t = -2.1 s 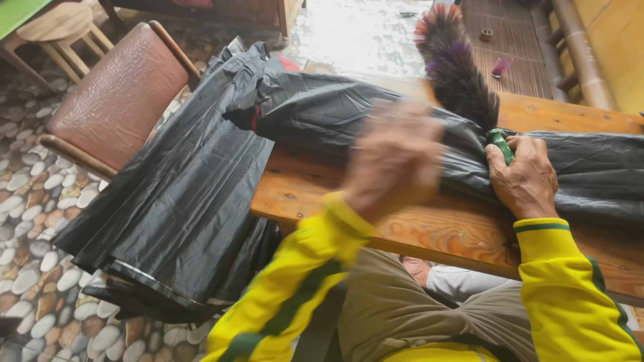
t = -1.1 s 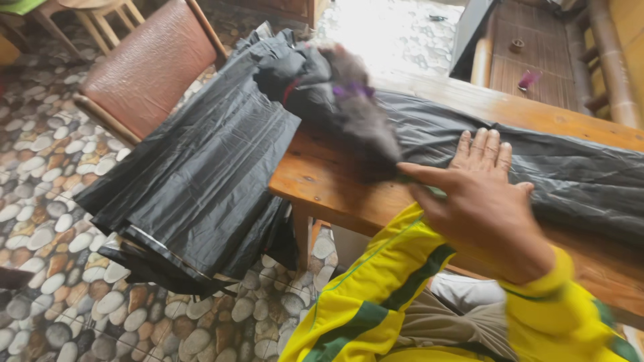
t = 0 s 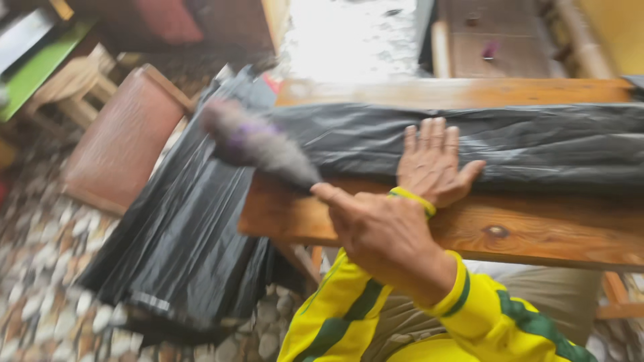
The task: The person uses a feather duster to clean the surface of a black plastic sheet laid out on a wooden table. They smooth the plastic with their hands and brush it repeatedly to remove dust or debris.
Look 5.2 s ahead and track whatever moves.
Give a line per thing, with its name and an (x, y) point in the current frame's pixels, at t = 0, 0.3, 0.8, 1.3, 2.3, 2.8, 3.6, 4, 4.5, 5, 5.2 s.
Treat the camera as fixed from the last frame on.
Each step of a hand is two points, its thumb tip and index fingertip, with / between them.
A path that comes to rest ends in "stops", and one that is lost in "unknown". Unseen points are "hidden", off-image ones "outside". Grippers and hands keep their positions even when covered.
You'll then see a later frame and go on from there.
feather duster with green handle: (277, 156) (395, 92) (540, 161) (485, 175) (403, 81) (430, 100) (532, 164) (518, 172) (629, 163) outside (631, 196)
rolled black plastic sheet: (443, 146) (440, 146) (425, 151) (428, 147) (424, 161) (420, 157) (437, 156) (425, 155) (431, 155) (422, 159) (418, 158)
left hand: (465, 160)/(441, 125) (428, 128)/(419, 106) (412, 116)/(403, 122) (411, 118)/(403, 122) (426, 172)/(420, 125) (414, 176)/(434, 148) (449, 188)/(465, 167) (448, 192)/(484, 179) (504, 197)/(512, 163) (506, 192)/(526, 168) (507, 190)/(527, 174)
right hand: (335, 211)/(320, 186) (468, 224)/(462, 175) (604, 255)/(612, 215) (578, 281)/(581, 236) (518, 155)/(533, 120) (542, 187)/(572, 191) (578, 277)/(574, 220) (584, 294)/(578, 239) outside outside outside

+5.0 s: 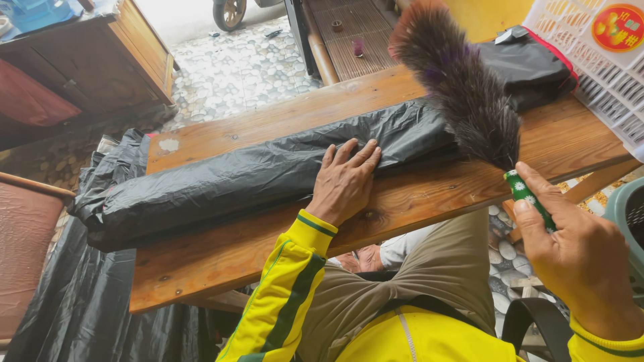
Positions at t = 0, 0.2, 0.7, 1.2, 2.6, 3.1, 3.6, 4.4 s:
feather duster with green handle: (473, 109) (443, 151) (391, 170) (319, 50) (294, 80) (304, 96) (305, 95) (286, 158)
rolled black plastic sheet: (297, 169) (293, 170) (294, 170) (299, 164) (296, 170) (284, 176) (294, 169) (283, 169)
left hand: (372, 174)/(380, 149) (371, 173)/(382, 154) (377, 180)/(386, 155) (377, 178)/(385, 153) (286, 135)/(293, 124) (224, 177)/(188, 170) (189, 193)/(167, 187) (348, 201)/(327, 177)
right hand: (522, 206)/(522, 168) (490, 233)/(481, 191) (486, 250)/(459, 212) (372, 121)/(381, 112) (297, 145)/(317, 120) (304, 152)/(322, 127) (306, 152)/(323, 128) (355, 202)/(338, 178)

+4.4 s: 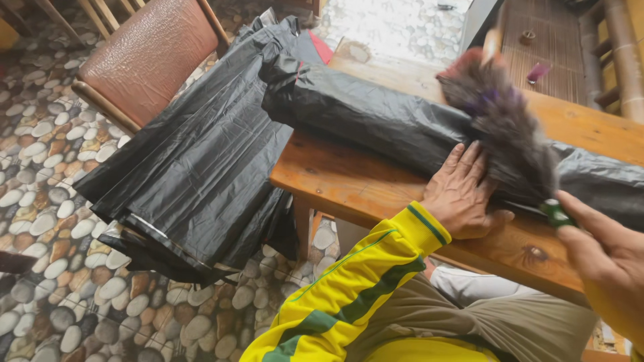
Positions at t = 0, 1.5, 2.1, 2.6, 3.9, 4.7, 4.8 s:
feather duster with green handle: (508, 136) (523, 131) outside (564, 200) outside outside outside
rolled black plastic sheet: (458, 143) (511, 158) (499, 152) (466, 144) (486, 145) (485, 148) (476, 141)
left hand: (512, 216)/(495, 179) (485, 193)/(492, 180) (506, 192)/(524, 193) (489, 185)/(494, 190) (530, 191)/(530, 196) (521, 187)/(531, 191) (521, 186)/(531, 190)
right hand: (562, 227)/(551, 192) (534, 249)/(533, 200) outside (589, 319)/(601, 272) outside outside outside

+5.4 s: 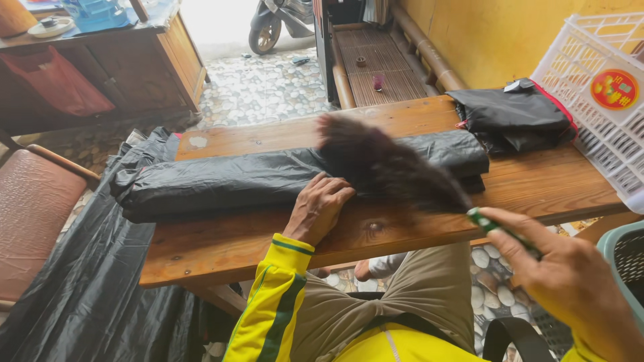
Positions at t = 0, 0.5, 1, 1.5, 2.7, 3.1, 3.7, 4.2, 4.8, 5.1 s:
feather duster with green handle: (413, 176) (390, 182) (365, 188) (387, 201) (147, 217) (195, 187) (192, 201) (461, 174) (479, 177) (508, 154)
rolled black plastic sheet: (307, 176) (303, 176) (296, 177) (305, 175) (319, 170) (329, 166) (321, 175) (304, 177) (310, 181) (315, 177)
left hand: (342, 191)/(352, 193) (346, 195)/(353, 194) (347, 195)/(351, 195) (347, 200)/(353, 203) (378, 229)/(363, 197) (380, 215)/(372, 181) (377, 227)/(362, 191) (370, 217)/(360, 193) stops
right hand: (491, 242)/(486, 208) (473, 250)/(462, 217) (457, 260)/(443, 228) (471, 283)/(457, 248) (193, 267)/(199, 259) (294, 238)/(283, 213) (279, 262)/(264, 235) (509, 238)/(508, 214) (531, 247)/(534, 216) (572, 233)/(576, 209)

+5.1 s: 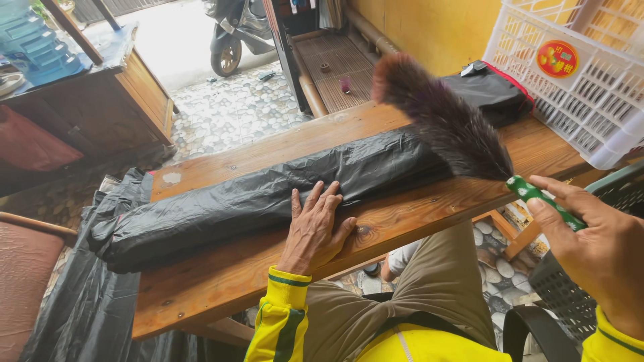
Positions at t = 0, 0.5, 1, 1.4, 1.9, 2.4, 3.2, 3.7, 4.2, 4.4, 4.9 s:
feather duster with green handle: (466, 138) (363, 208) (360, 208) (379, 187) (390, 189) (453, 137) (235, 223) (147, 261) (361, 110) (381, 137) (392, 158)
rolled black plastic sheet: (292, 191) (283, 193) (282, 196) (280, 193) (282, 194) (295, 189) (295, 187) (298, 186) (276, 193) stops
left hand: (353, 221)/(342, 201) (351, 222)/(340, 203) (349, 226)/(338, 206) (354, 219)/(344, 200) (354, 219)/(343, 191) (356, 220)/(343, 195) (352, 229)/(344, 198) (363, 228)/(343, 191) (327, 202)/(334, 207) (330, 199)/(336, 199) (337, 200)/(346, 193)
right hand: (536, 201)/(536, 178) (436, 274)/(423, 241) (437, 281)/(422, 249) (460, 247)/(451, 213) (448, 259)/(441, 228) (511, 209)/(514, 181) (292, 276)/(286, 253) (218, 284)/(205, 264) (414, 170)/(418, 152) (424, 198)/(424, 174) (463, 219)/(458, 190)

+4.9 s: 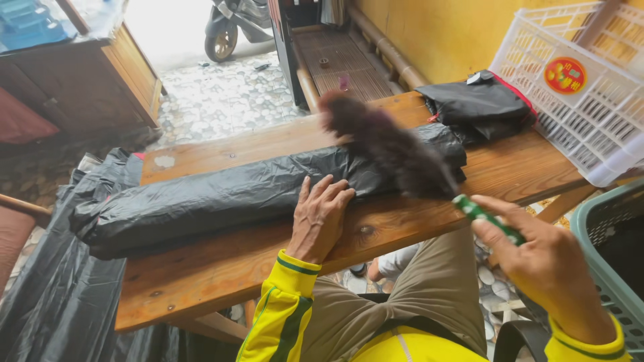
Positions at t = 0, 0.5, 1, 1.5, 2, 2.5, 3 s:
feather duster with green handle: (408, 161) (366, 204) (393, 155) (368, 125) (366, 134) (359, 141) (480, 103)
rolled black plastic sheet: (282, 188) (286, 187) (276, 179) (299, 161) (299, 148) (295, 148) (302, 148)
left hand: (344, 199)/(353, 192) (338, 211)/(343, 208) (339, 187)/(340, 192) (353, 173)/(357, 175) (357, 157)/(356, 160) (348, 159)/(347, 164) (348, 161)/(347, 168)
right hand: (476, 229)/(472, 199) (430, 291)/(418, 251) (463, 227)/(459, 199) (415, 189)/(410, 161) (389, 211)/(393, 168) (396, 200)/(392, 170) (492, 164)/(500, 143)

